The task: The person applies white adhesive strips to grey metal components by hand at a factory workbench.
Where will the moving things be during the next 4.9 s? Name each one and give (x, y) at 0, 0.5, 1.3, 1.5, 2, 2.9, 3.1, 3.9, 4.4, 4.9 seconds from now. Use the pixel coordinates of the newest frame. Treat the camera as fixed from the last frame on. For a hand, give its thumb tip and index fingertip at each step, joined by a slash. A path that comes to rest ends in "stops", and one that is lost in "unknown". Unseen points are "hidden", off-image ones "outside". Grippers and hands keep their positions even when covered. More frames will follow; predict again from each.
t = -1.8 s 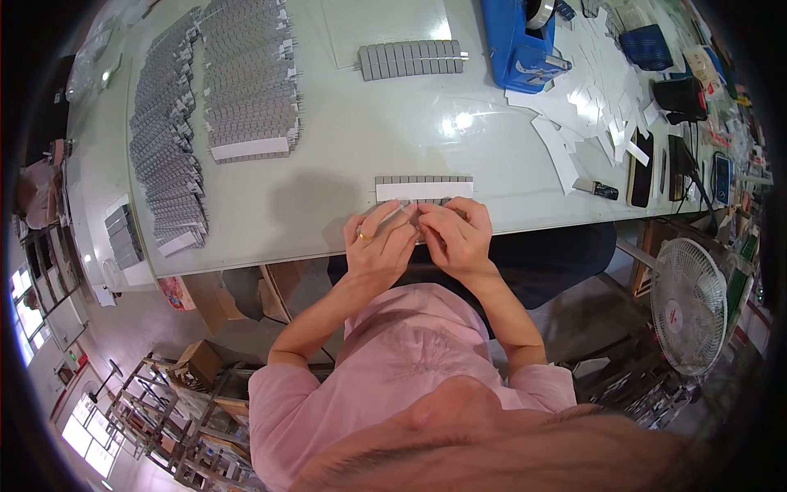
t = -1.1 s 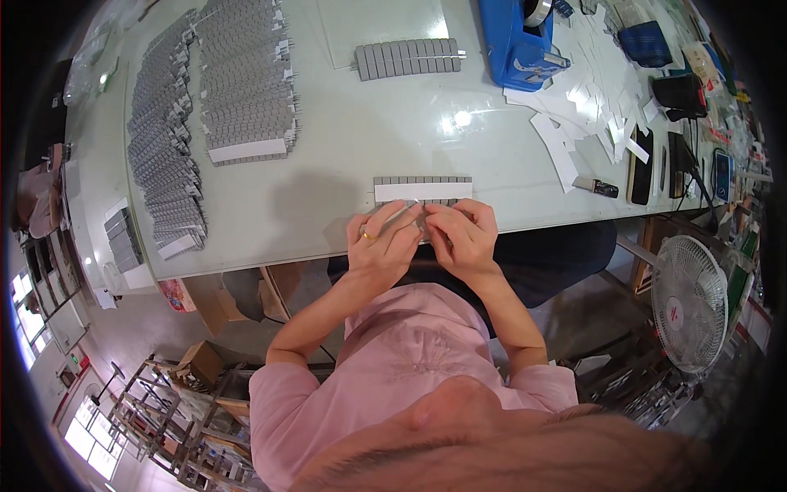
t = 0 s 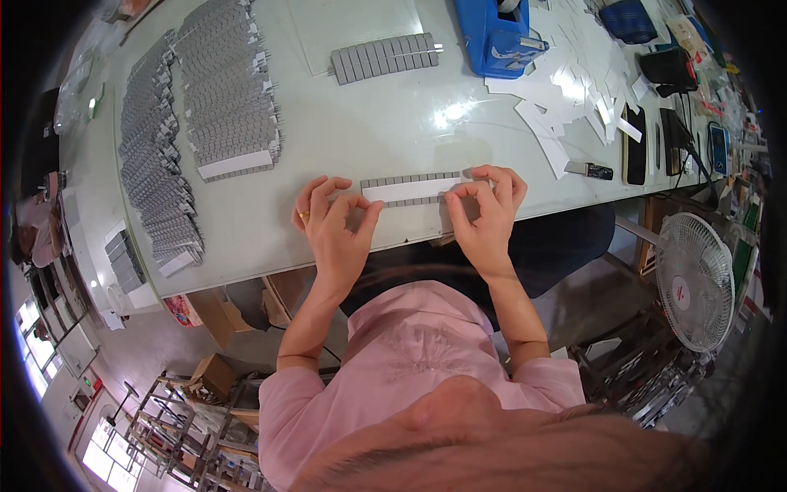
grey segmented metal band with white strip: (412, 189) (411, 189) (417, 191) (417, 191) (283, 191) (235, 165) stops
left hand: (376, 207)/(364, 209) (370, 206)/(355, 202) (369, 206)/(350, 190) (420, 238)/(402, 182) (272, 206)/(274, 192) (367, 224)/(360, 195) (368, 224)/(358, 197) unknown
right hand: (451, 196)/(460, 195) (457, 194)/(469, 188) (478, 228)/(481, 199) (498, 225)/(502, 196) (493, 219)/(495, 191) (425, 81)/(412, 59) (442, 49)/(430, 35) (419, 51)/(393, 34) (421, 61)/(391, 44) (426, 72)/(398, 55)

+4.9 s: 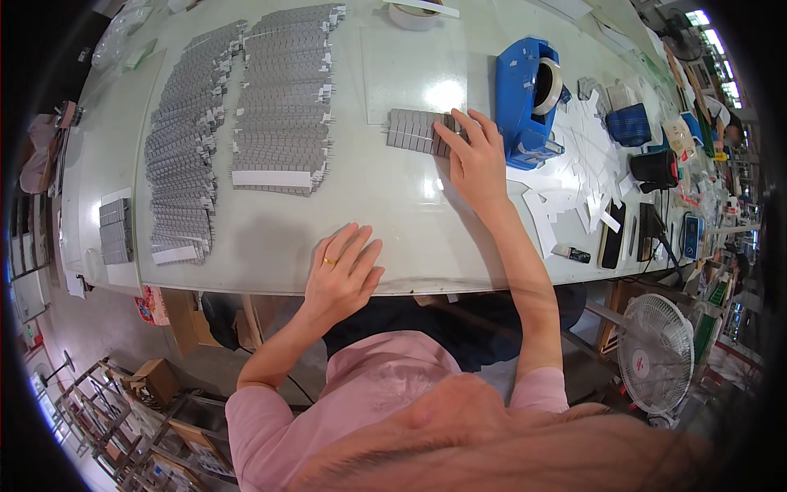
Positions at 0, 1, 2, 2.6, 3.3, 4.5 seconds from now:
grey segmented metal band: (424, 134) (427, 140) (429, 138) (424, 242) (422, 253) (422, 253)
white paper strip: (539, 221) (539, 221) (539, 221) (539, 221) (525, 245) (510, 258)
right hand: (457, 147)/(441, 127) (476, 153)/(478, 152) (437, 179)/(429, 154) (433, 284)/(426, 257) (510, 290)/(518, 277) (540, 260)/(540, 256)

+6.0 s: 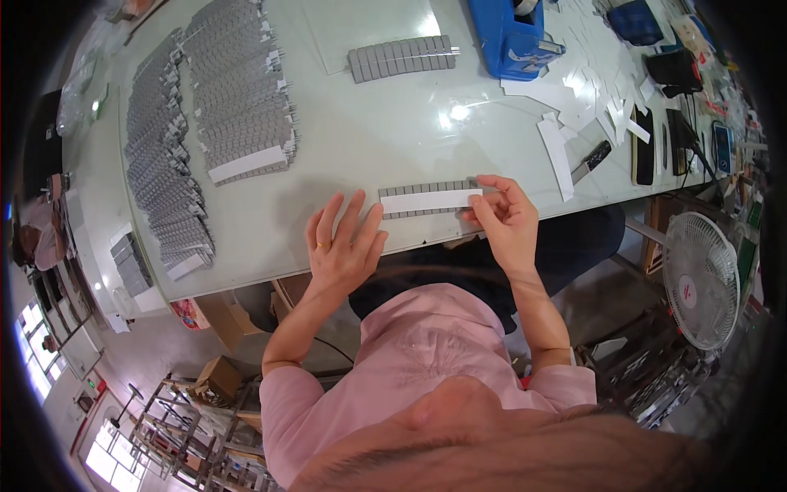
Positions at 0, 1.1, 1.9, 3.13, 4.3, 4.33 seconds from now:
grey segmented metal band: (428, 198) (428, 198) (428, 198) (429, 199) (426, 148) (426, 149)
white paper strip: (429, 199) (445, 201) hidden (428, 199) (425, 146) (425, 146)
left hand: (376, 228)/(379, 208) (443, 160)/(450, 132) (530, 82)/(527, 82) (391, 222)/(380, 224) (383, 165)/(369, 154) (378, 167)/(364, 154)
right hand: (475, 198)/(475, 184) (543, 43)/(545, 44) (553, 152)/(555, 150) (473, 208)/(480, 207) (480, 149)/(494, 136) (485, 150)/(498, 136)

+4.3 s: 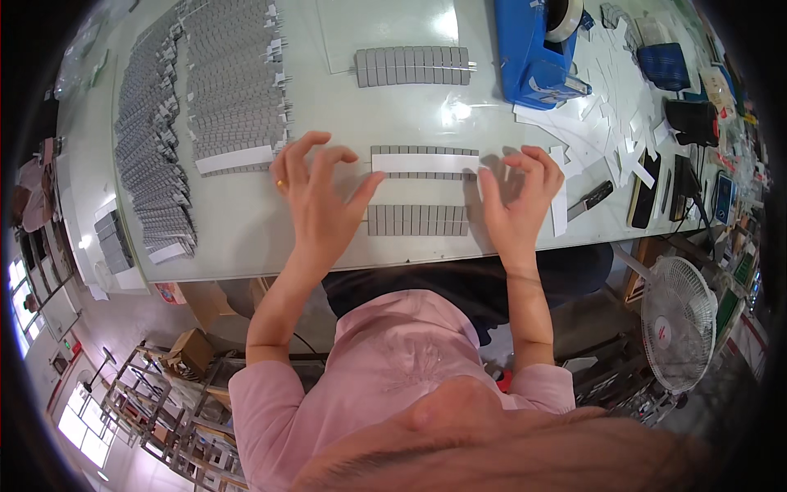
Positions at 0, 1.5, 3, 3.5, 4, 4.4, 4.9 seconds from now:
left hand: (372, 175)/(359, 162) (360, 207)/(373, 178) (355, 202)/(370, 173) (363, 198)/(373, 168) (366, 196)/(372, 166) (354, 207)/(360, 178) (354, 239)/(358, 219)
right hand: (485, 173)/(502, 162) (455, 218)/(439, 188) (428, 211)/(433, 172) (420, 210)/(421, 171) (539, 214)/(553, 193) (521, 247)/(555, 225) (552, 236)/(555, 232)

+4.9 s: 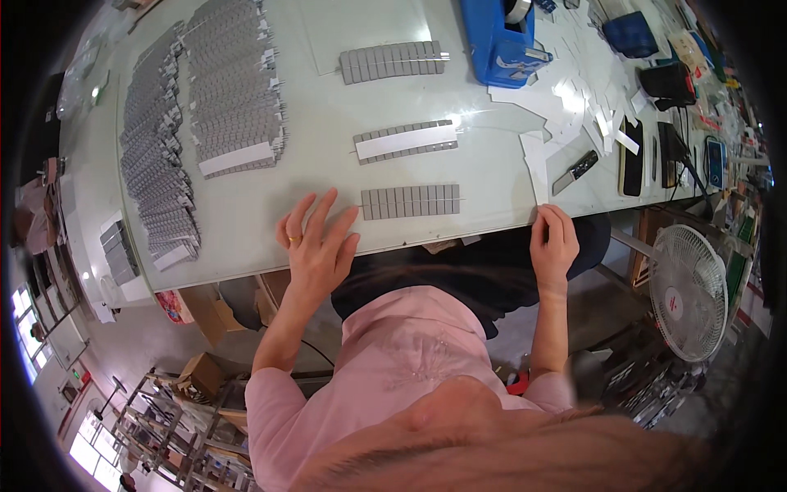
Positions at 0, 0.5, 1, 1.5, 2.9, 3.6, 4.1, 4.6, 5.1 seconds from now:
white paper strip: (537, 172) (587, 180) (410, 210) (411, 203) (411, 204) (524, 160) stops
left hand: (351, 231)/(353, 210) (360, 232)/(360, 211) (361, 231)/(361, 213) (362, 232)/(363, 213) (355, 230)/(359, 211) (354, 230)/(358, 210) (369, 232)/(375, 214) (447, 217)/(454, 183) (447, 215)/(455, 186)
right hand: (546, 213)/(547, 208) (603, 208)/(606, 198) (464, 199)/(461, 197) (464, 196)/(461, 193) (458, 201)/(457, 191) (497, 203)/(501, 193) (473, 201)/(477, 196) (471, 206)/(475, 199) (464, 206)/(468, 198)

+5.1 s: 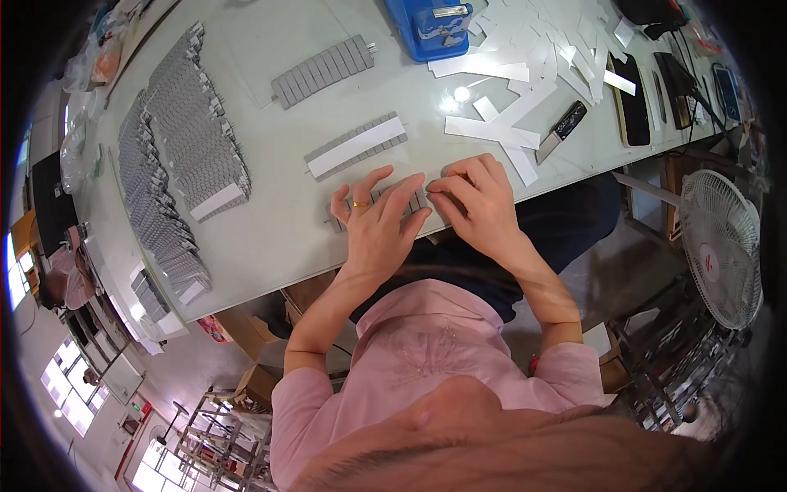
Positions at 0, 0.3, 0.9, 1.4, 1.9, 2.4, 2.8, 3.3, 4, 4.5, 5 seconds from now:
grey segmented metal band: (378, 202) (379, 199) (371, 212) (521, 74) outside outside stops
white paper strip: (509, 145) (509, 145) (509, 145) (509, 145) (509, 145) (509, 145) (509, 145) (509, 145) (509, 145) (540, 157) (351, 293)
left hand: (425, 208)/(421, 179) (423, 210)/(419, 181) (312, 243)/(293, 234) (314, 242)/(294, 232) (311, 239)/(295, 226) (307, 238)/(292, 223) (304, 237)/(290, 221) (307, 240)/(293, 226) (318, 240)/(314, 228) (339, 237)/(334, 224) (346, 240)/(337, 223)
right hand: (439, 196)/(439, 187) (436, 196)/(437, 189) (401, 217)/(392, 217) (624, 51)/(633, 44) unknown

